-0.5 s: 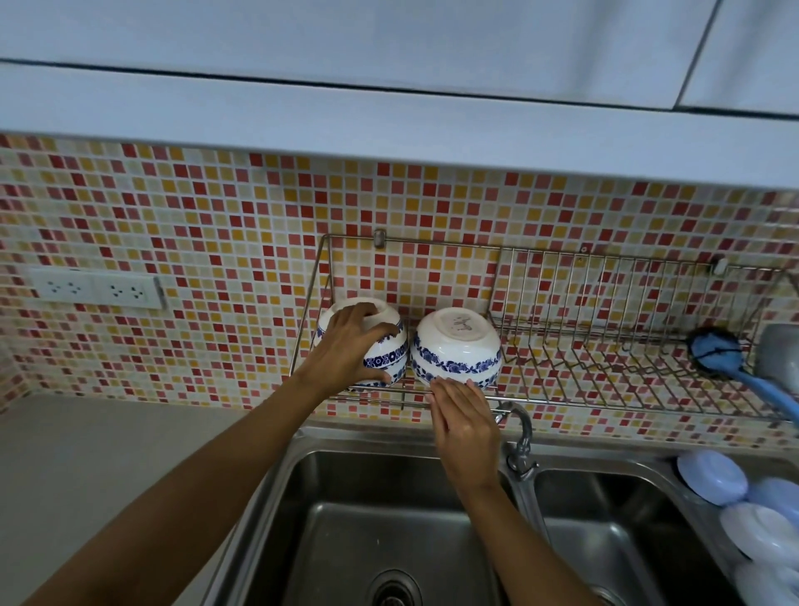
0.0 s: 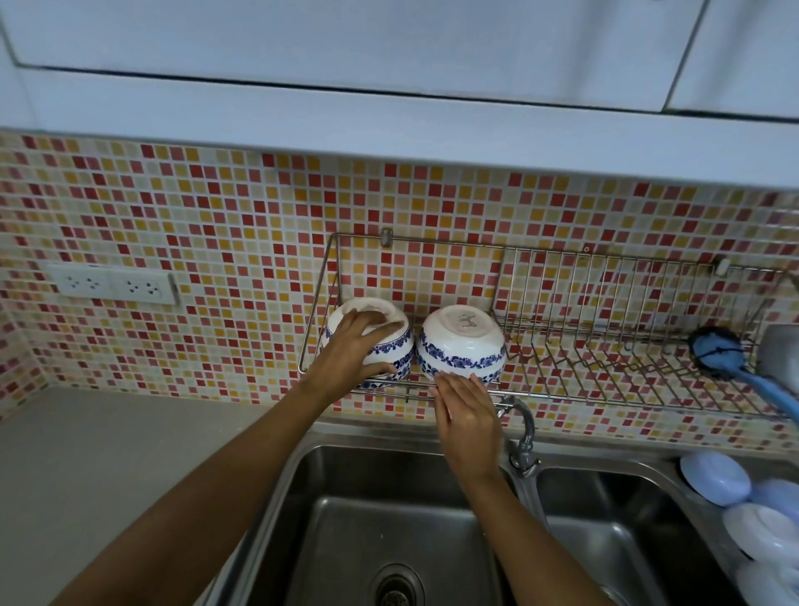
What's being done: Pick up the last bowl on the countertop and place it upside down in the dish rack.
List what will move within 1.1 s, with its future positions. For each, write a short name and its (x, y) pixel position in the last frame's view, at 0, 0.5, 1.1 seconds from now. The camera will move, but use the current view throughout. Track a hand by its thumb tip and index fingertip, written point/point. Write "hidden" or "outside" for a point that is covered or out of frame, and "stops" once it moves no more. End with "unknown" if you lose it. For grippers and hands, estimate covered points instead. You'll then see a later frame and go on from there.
left hand: (395, 369)/(398, 323) (382, 346)/(367, 307) (375, 347)/(356, 305)
right hand: (433, 392)/(435, 379) (435, 359)/(465, 320) (454, 355)/(489, 324)

